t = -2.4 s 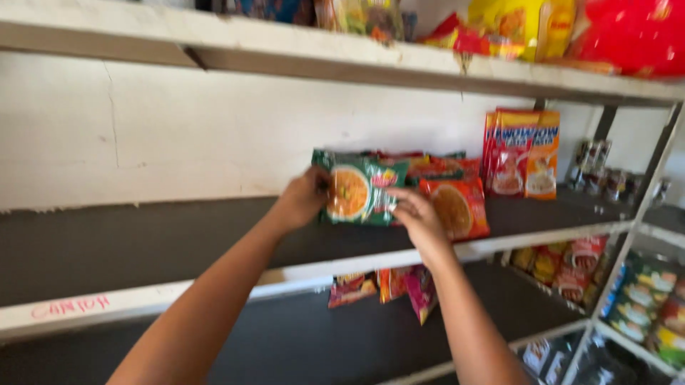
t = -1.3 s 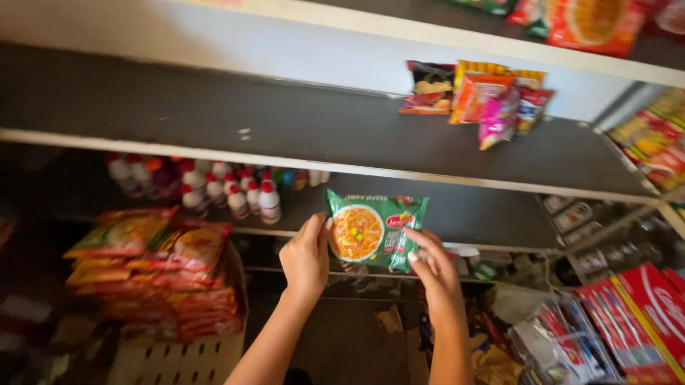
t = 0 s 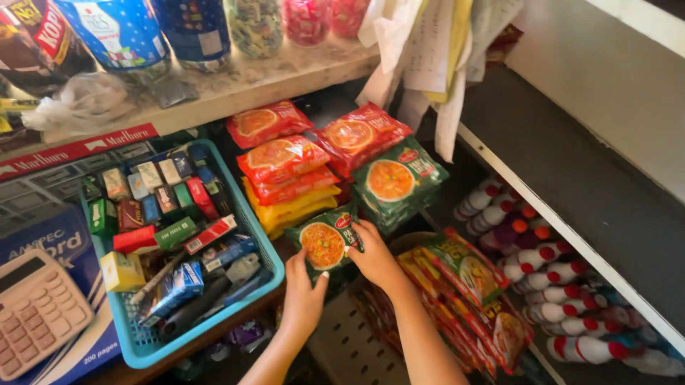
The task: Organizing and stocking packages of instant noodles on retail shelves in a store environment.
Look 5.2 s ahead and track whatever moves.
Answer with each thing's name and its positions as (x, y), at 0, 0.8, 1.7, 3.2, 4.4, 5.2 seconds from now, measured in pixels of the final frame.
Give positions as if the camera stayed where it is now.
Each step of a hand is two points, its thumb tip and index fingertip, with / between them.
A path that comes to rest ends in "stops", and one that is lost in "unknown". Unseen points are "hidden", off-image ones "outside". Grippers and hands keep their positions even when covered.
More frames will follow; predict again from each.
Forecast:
left hand: (324, 273)/(304, 246) (355, 288)/(349, 257) outside outside outside outside
right hand: (347, 250)/(352, 222) (374, 274)/(374, 253) outside outside outside outside

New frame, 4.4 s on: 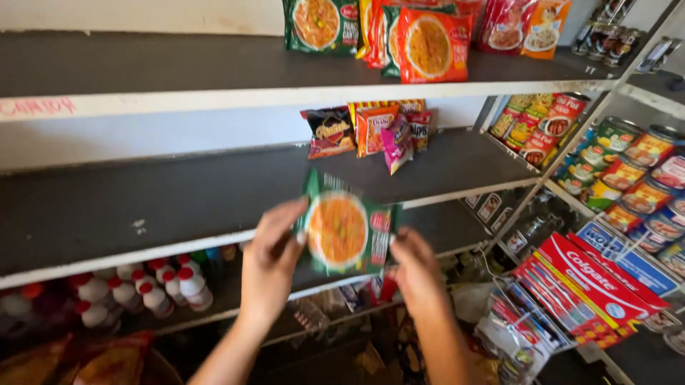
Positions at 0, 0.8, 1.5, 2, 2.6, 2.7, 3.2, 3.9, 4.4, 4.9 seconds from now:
green pancit canton noodle packet: (348, 230) (265, 384) outside outside outside outside outside stops
left hand: (305, 233)/(306, 204) outside outside unknown
right hand: (395, 240)/(391, 237) (317, 342)/(317, 332) outside outside outside outside outside (213, 345)/(200, 339) (352, 263)/(344, 254) (448, 170)/(447, 155)

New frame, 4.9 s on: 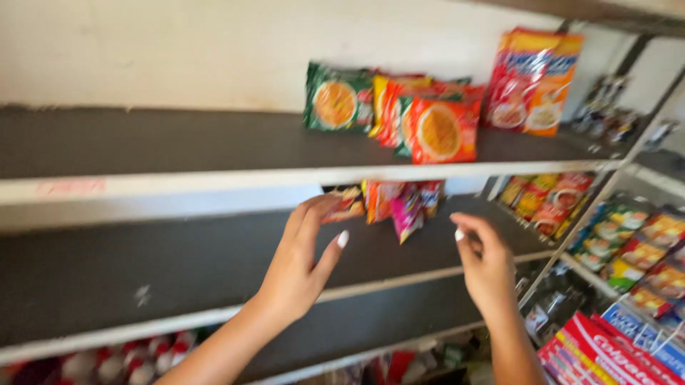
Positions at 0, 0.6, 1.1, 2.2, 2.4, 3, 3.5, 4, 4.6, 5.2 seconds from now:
orange pancit canton noodle packet: (443, 130) (454, 148) (455, 140) outside outside outside outside hidden hidden hidden
left hand: (342, 239)/(337, 199) (437, 173)/(425, 142) (417, 145)/(407, 118) outside/(272, 380) outside outside outside outside outside outside
right hand: (457, 234)/(455, 219) (498, 152)/(510, 136) (495, 155)/(495, 150) (383, 362)/(367, 354) outside outside outside outside outside outside

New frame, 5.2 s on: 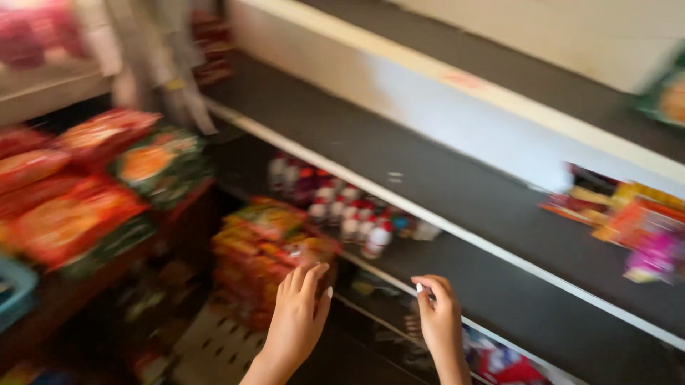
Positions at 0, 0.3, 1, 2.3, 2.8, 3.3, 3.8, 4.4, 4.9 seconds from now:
green pancit canton noodle packet: outside outside outside outside (577, 329) (430, 333) (264, 295) (100, 236) (84, 232)
left hand: (328, 290)/(323, 264) (413, 310)/(414, 280) (612, 217)/(636, 188) (684, 153)/outside (513, 285)/(518, 280) (370, 307)/(366, 303) (218, 288)/(216, 287) (80, 259)/(80, 266) (93, 268)/(75, 254)
right hand: (419, 286)/(415, 280) (530, 329)/(526, 319) outside outside (608, 363)/(603, 358) (469, 324)/(468, 321) (320, 270)/(322, 268) (181, 203)/(188, 202) (161, 201)/(167, 199)

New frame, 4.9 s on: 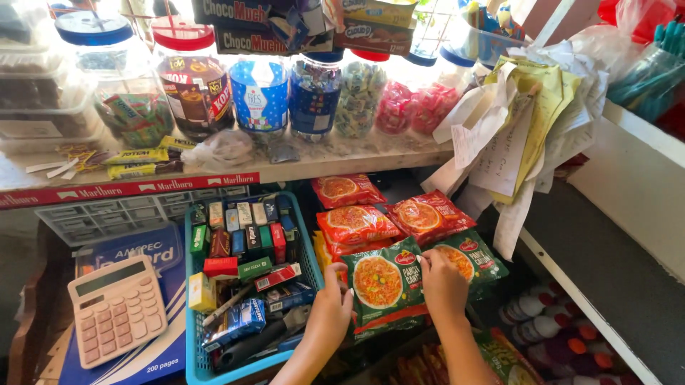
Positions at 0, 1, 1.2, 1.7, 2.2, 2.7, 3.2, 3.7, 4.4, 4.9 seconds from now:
green pancit canton noodle packet: (385, 280) (348, 221) stops
left hand: (351, 293)/(344, 270) outside outside outside unknown
right hand: (422, 258)/(426, 257) outside outside outside unknown

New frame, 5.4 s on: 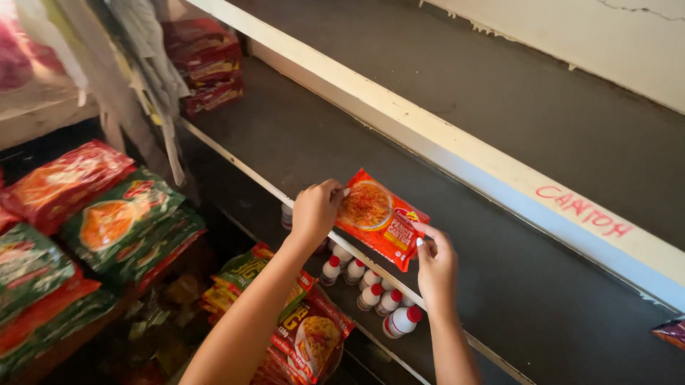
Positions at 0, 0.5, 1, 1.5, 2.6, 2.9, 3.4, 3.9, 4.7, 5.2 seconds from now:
red-orange pancit canton noodle packet: (379, 217) (376, 225) (394, 259) stops
red-orange pancit canton noodle packet: outside outside outside outside outside outside hidden outside (394, 230) (358, 210)
left hand: (346, 189)/(340, 192) (336, 199)/(335, 199) (420, 252)/(419, 244) outside outside outside unknown
right hand: (420, 242)/(416, 226) (412, 249)/(412, 234) (481, 292)/(482, 277) outside outside outside unknown

